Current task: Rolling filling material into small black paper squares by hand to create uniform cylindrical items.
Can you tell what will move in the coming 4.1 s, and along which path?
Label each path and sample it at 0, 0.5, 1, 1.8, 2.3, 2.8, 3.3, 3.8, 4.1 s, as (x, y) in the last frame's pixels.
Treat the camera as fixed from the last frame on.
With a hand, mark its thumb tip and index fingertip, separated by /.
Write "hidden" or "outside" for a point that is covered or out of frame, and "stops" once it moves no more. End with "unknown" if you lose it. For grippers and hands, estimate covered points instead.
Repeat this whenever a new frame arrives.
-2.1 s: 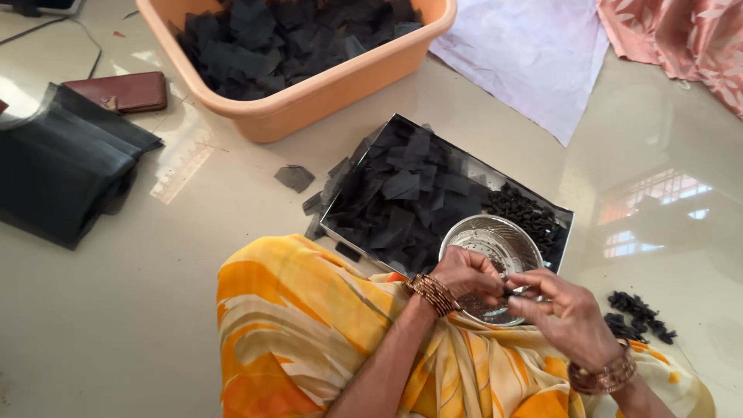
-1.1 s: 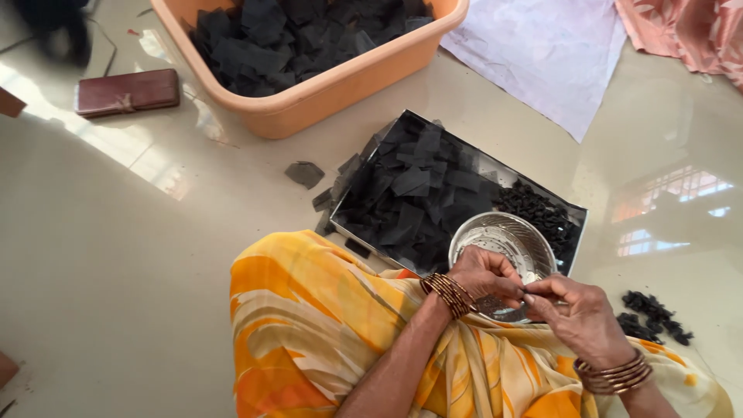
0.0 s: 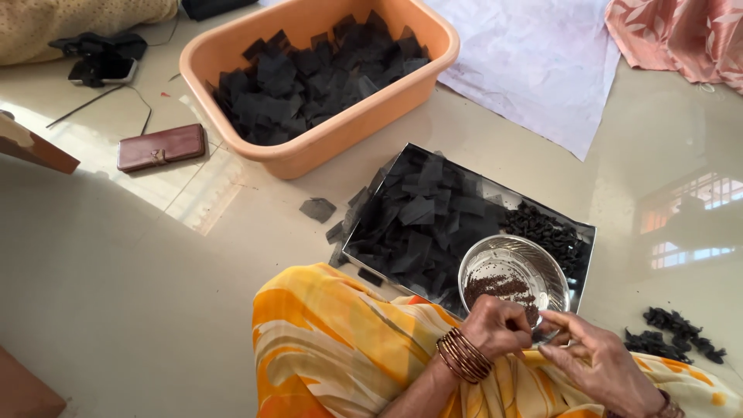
small black paper roll: (537, 336) (537, 345) (547, 335) (534, 339) (535, 337) (542, 337) (541, 336) (541, 340) (559, 331)
left hand: (524, 331)/(525, 334) (534, 349)/(532, 343) (533, 335)/(546, 330) (524, 336)/(530, 332) (531, 342)/(531, 338) (534, 330)/(536, 334) (534, 335)/(532, 334) (532, 343)/(532, 341) (539, 341)/(550, 335)
right hand: (545, 349)/(540, 314) (552, 362)/(542, 344) (563, 335)/(553, 347) (549, 350)/(531, 328) (540, 340)/(540, 340) (547, 335)/(546, 331) (565, 358)/(546, 322) (542, 350)/(545, 344) (566, 333)/(563, 349)

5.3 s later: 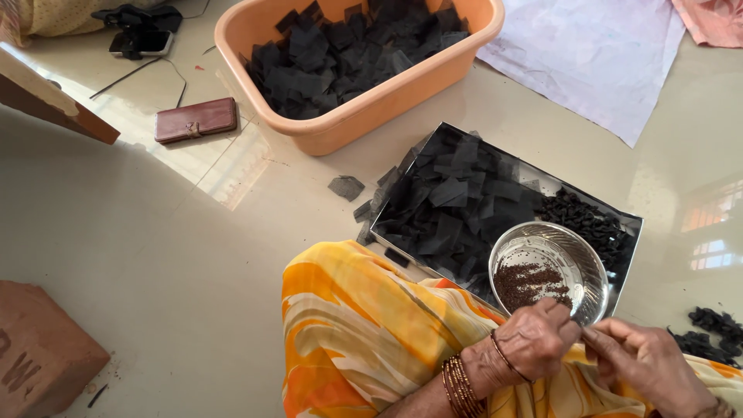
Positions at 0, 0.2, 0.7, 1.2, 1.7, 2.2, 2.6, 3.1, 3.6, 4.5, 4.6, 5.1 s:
small black paper roll: (582, 333) (579, 329) (592, 335) (569, 334) (571, 347) (583, 338) (593, 333) (578, 328) (577, 343) (583, 336) (584, 344) (591, 367)
left hand: (567, 342)/(573, 335) (558, 338)/(577, 327) (573, 340)/(579, 325) (563, 329)/(563, 331) (565, 353)/(568, 352) (557, 348)/(571, 341) (573, 353)/(589, 338) (572, 333)/(570, 337) (575, 348)/(574, 348) (583, 341)/(584, 342) (582, 350)/(576, 356) (579, 369)/(579, 372)
right hand: (593, 337)/(591, 339) (589, 358)/(583, 322) (600, 328)/(594, 345) (591, 356)/(578, 314) (608, 391)/(575, 340) (588, 336)/(590, 356) (606, 332)/(601, 353) (607, 359)/(586, 320) (609, 376)/(584, 334) (604, 362)/(588, 330) (624, 379)/(592, 335) (641, 401)/(603, 367)

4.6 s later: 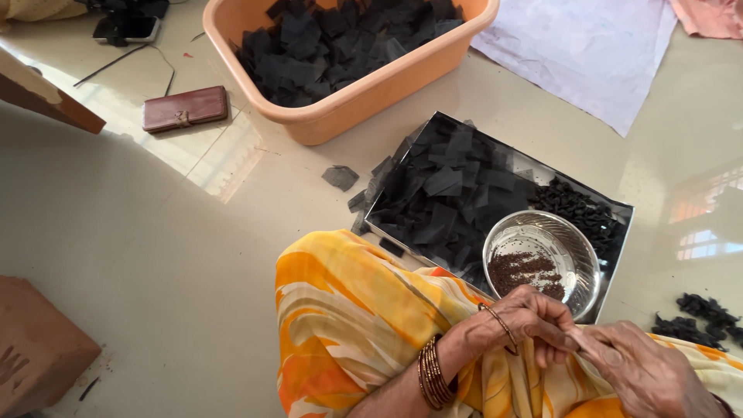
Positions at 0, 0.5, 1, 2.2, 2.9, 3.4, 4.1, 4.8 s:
small black paper roll: (571, 336) (578, 358) (573, 328) (563, 322) (538, 306) (533, 188) hidden hidden
left hand: (569, 342)/(564, 348) (566, 361)/(567, 364) (562, 327)/(563, 329) (557, 321)/(556, 317) (532, 297)/(532, 297) (507, 282)/(511, 279) (439, 265)/(440, 258) (429, 233)/(426, 232)
right hand: (610, 369)/(579, 327) (626, 390)/(590, 357) (590, 325)/(584, 340) (569, 333)/(567, 317) (547, 297)/(540, 303) (538, 187)/(539, 188) (548, 215)/(549, 220) (538, 302)/(539, 301)

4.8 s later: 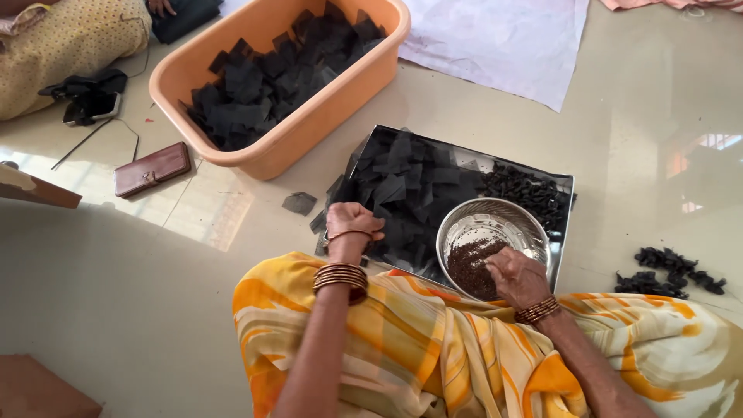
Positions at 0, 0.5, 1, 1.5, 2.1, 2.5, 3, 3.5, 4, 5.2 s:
thin black paper square: (378, 226) (394, 226) (419, 216) (412, 222) (424, 223) hidden hidden hidden hidden hidden
thin black paper square: (390, 189) (390, 189) (390, 189) (390, 189) (390, 189) (390, 189) (394, 202) (412, 224) (421, 226) (444, 247)
left hand: (376, 223)/(373, 223) (392, 224)/(390, 215) (377, 203)/(388, 212) (397, 220)/(402, 215) (362, 206)/(379, 208) (334, 214)/(336, 205) (342, 213)/(344, 203) (404, 223)/(407, 221) (417, 229)/(419, 226) (435, 241)/(443, 237)
right hand: (491, 266)/(492, 264) (418, 227)/(410, 221) (417, 215)/(418, 218) (429, 212)/(424, 221) (419, 222)/(419, 225) (388, 234)/(403, 223) (394, 193)/(398, 195) (427, 220)/(427, 232) (464, 276)/(446, 259) (475, 238)/(470, 238)

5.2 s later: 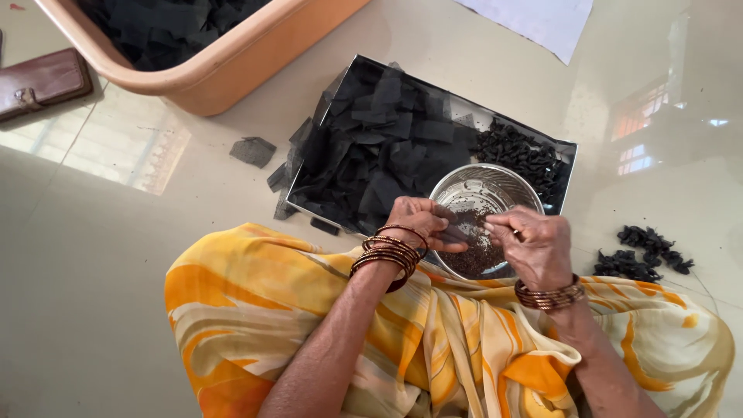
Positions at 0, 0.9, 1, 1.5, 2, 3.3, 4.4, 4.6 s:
thin black paper square: (449, 226) (467, 234) (471, 235) (467, 237) (468, 239) (458, 234) stops
right hand: (493, 224)/(487, 223) (507, 225)/(498, 240) (497, 233)/(480, 245) (484, 232)/(485, 241) (485, 236)/(482, 233) (469, 229)/(471, 225) (479, 237)/(473, 237) (485, 238)/(475, 229)

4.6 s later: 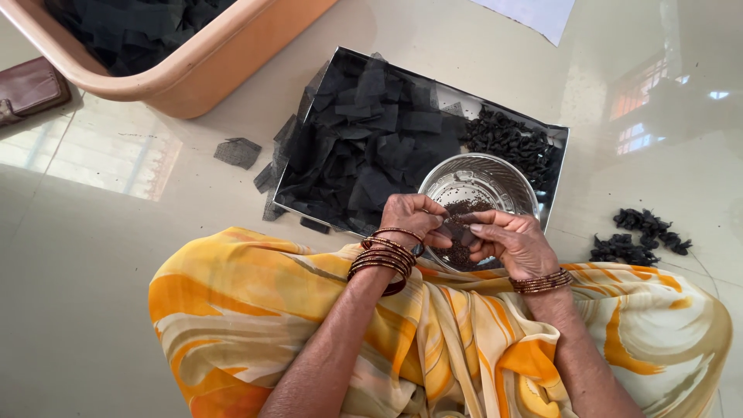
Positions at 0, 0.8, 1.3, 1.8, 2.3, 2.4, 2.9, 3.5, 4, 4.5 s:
left hand: (439, 216)/(444, 216) (446, 219)/(451, 214) (448, 225)/(452, 208) (452, 228)/(456, 222) (453, 228)/(454, 221) (451, 230)/(452, 225) (449, 221)/(449, 214) (451, 218)/(449, 210) (456, 214)/(461, 219) (458, 226)/(458, 225)
right hand: (478, 229)/(469, 220) (489, 225)/(476, 216) (479, 230)/(469, 210) (466, 230)/(460, 210) (467, 231)/(459, 224) (467, 234)/(457, 224) (468, 227)/(462, 219) (456, 239)/(456, 221) (462, 230)/(459, 221) (466, 232)/(460, 225)

